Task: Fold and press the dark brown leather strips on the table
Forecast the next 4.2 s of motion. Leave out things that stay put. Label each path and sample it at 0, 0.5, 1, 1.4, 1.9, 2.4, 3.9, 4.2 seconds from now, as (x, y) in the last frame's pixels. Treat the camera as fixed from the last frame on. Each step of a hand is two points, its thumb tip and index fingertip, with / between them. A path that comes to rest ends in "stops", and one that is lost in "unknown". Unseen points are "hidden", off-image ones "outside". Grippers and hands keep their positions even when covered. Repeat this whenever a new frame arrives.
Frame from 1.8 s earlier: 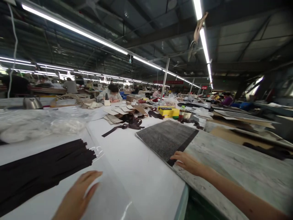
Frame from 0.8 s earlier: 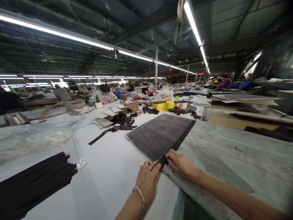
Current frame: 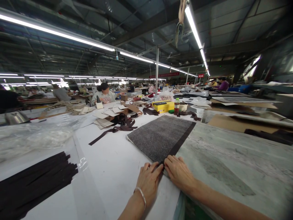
dark brown leather strip: (182, 141) (180, 143) (213, 104) (203, 119) (199, 128) (199, 128) (213, 107) (140, 155)
left hand: (158, 175)/(164, 166) (159, 175)/(164, 168) (157, 177)/(163, 169) (157, 179)/(164, 169) (157, 180)/(163, 170) (157, 180)/(163, 168) (157, 178)/(164, 174) (123, 187)/(127, 182)
right hand: (167, 165)/(167, 168) (173, 145)/(173, 143) (241, 68)/(235, 73) (215, 84)/(218, 88) (200, 105)/(204, 104) (199, 127)/(200, 125) (191, 104)/(191, 106) (140, 176)/(129, 174)

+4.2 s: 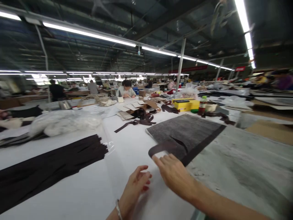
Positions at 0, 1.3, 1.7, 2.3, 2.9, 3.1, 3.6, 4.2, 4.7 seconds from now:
dark brown leather strip: (167, 147) outside outside outside outside outside outside outside outside
left hand: (149, 171)/(150, 169) outside unknown
right hand: (163, 166)/(153, 162) outside unknown

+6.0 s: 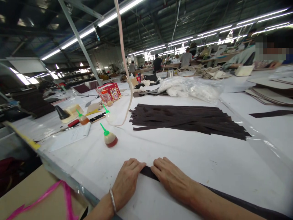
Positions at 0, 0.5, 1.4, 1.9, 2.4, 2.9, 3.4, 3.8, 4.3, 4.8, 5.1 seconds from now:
dark brown leather strip: (211, 190) (222, 194) (255, 205) outside outside outside outside outside outside outside outside
left hand: (139, 170)/(148, 164) (137, 174)/(152, 168) (150, 174)/(164, 171) (166, 189)/(182, 181) (166, 190)/(191, 185) (198, 197)/(215, 194) (225, 216)/(250, 211) (226, 214)/(260, 218) outside outside outside
right hand: (158, 172)/(155, 176) (164, 176)/(161, 179) (188, 186)/(184, 189) (203, 192)/(205, 198) (234, 206)/(238, 216) outside outside outside outside outside outside

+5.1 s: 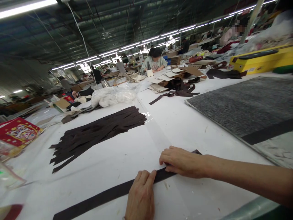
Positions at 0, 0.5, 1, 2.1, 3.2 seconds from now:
dark brown leather strip: (134, 185) (136, 183) (142, 182) (158, 177) (170, 174)
left hand: (148, 186)/(157, 172) (148, 186)/(160, 169) (150, 182)/(165, 168) (170, 176)/(182, 165) (183, 174)/(195, 159)
right hand: (169, 168)/(165, 167) (176, 168)/(175, 172) (185, 167)/(182, 169) (206, 162)/(201, 163) (217, 162)/(206, 160)

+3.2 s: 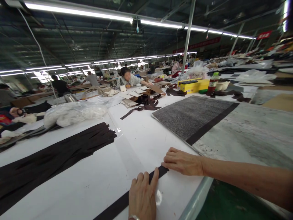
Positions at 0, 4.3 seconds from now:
right hand: (170, 167)/(164, 167) (196, 142)/(189, 140)

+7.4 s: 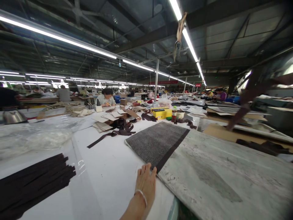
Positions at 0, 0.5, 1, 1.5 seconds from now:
left hand: (154, 177)/(159, 168) (122, 192)/(125, 182) outside unknown

